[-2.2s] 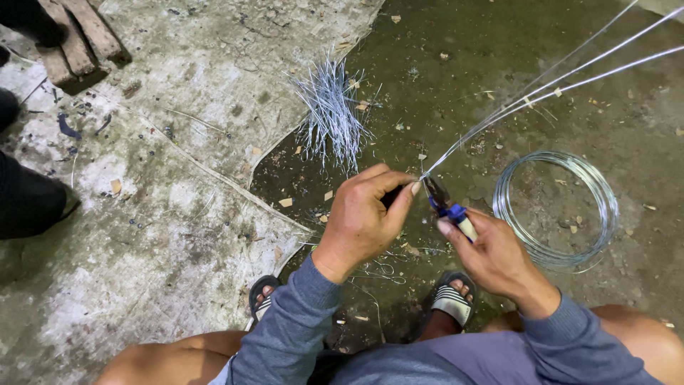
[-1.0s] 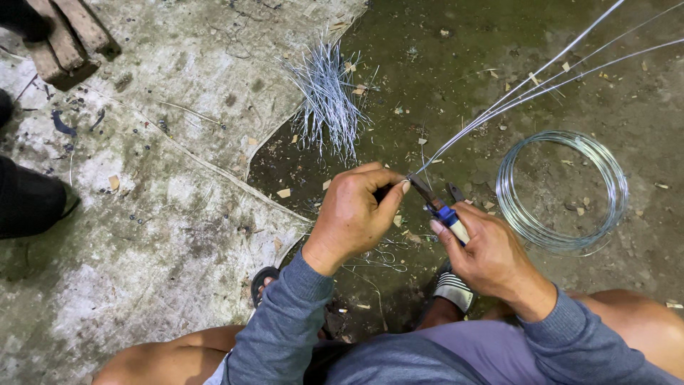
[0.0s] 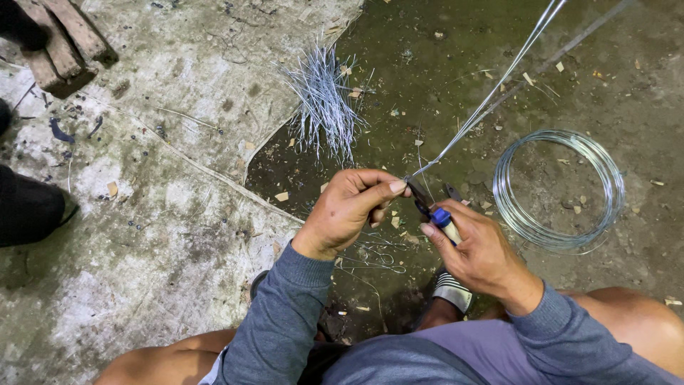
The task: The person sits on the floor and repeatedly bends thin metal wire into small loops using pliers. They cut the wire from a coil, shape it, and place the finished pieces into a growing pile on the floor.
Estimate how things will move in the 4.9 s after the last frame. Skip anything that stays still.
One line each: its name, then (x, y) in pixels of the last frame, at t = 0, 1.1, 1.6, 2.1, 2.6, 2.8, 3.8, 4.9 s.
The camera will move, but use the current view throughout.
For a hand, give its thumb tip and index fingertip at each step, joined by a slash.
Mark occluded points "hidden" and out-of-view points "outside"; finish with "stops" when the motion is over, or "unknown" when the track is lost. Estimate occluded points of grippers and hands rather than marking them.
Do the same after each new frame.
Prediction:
blue and white handled pliers: (435, 213) (443, 199) (439, 198) (439, 200) (439, 201) (438, 201) (440, 205) (442, 206)
bunch of long thin wire strands: (486, 103) (478, 92) (474, 94) (470, 92) (473, 93) (470, 94) (463, 117) (467, 112)
left hand: (398, 186)/(407, 194) (409, 185)/(407, 172) (408, 183)/(399, 164) (409, 183)/(400, 167) (409, 184)/(402, 167) (409, 183)/(402, 168) (409, 183)/(417, 184) (403, 178)/(417, 188)
right hand: (426, 230)/(431, 221) (435, 217)/(441, 212) (433, 218)/(441, 206) (433, 220)/(438, 209) (433, 224)/(439, 220) (431, 222)/(437, 211) (432, 225)/(435, 218) (433, 225)/(438, 219)

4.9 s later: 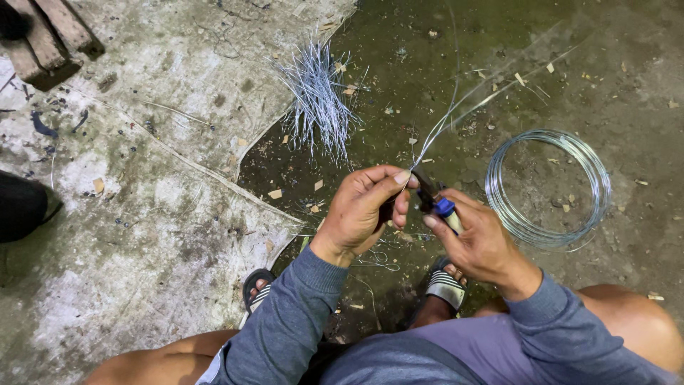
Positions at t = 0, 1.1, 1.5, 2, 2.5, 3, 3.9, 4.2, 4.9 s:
bunch of long thin wire strands: (465, 109) (496, 93) (491, 91) (478, 98) (470, 98) (480, 102) (488, 107) (477, 105) (482, 103)
left hand: (400, 175)/(414, 185) (408, 177)/(415, 184) (403, 178)/(400, 163) (405, 180)/(405, 169) (407, 180)/(410, 176) (407, 181)/(414, 184) (407, 185)/(411, 184) stops
right hand: (429, 222)/(434, 216) (435, 217)/(441, 206) (430, 214)/(437, 198) (431, 216)/(436, 201) (433, 216)/(437, 201) (436, 216)/(442, 203) (439, 220)/(448, 212) (438, 224)/(443, 208) (440, 220)/(450, 214)

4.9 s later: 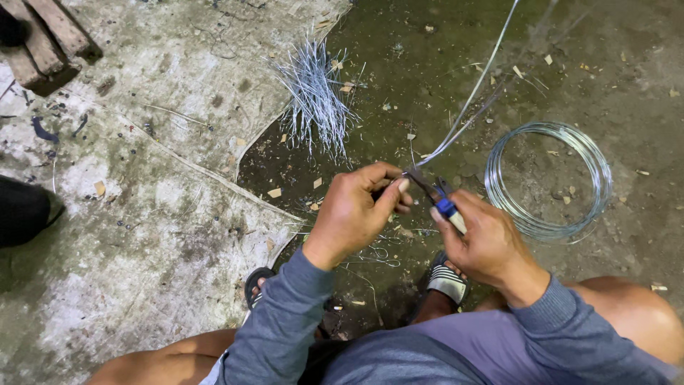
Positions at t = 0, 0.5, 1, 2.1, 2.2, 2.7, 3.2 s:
blue and white handled pliers: (440, 203) (464, 174) (468, 174) (417, 218) (418, 212) (395, 234) (416, 224)
bunch of long thin wire strands: (473, 101) (421, 106) (404, 91) (374, 126) (374, 158) (336, 160) (312, 127)
left hand: (404, 185)/(406, 183) (403, 179)/(409, 175) (418, 195)/(428, 193) (404, 189)/(409, 191) (398, 189)/(405, 188) (361, 188)/(364, 196) (321, 143)/(321, 147)
right hand: (436, 218)/(446, 212) (444, 200)/(452, 204) (439, 203)/(453, 207) (409, 237)/(416, 232) (411, 235)/(416, 230) (392, 251)/(405, 253) (416, 231)/(423, 236)

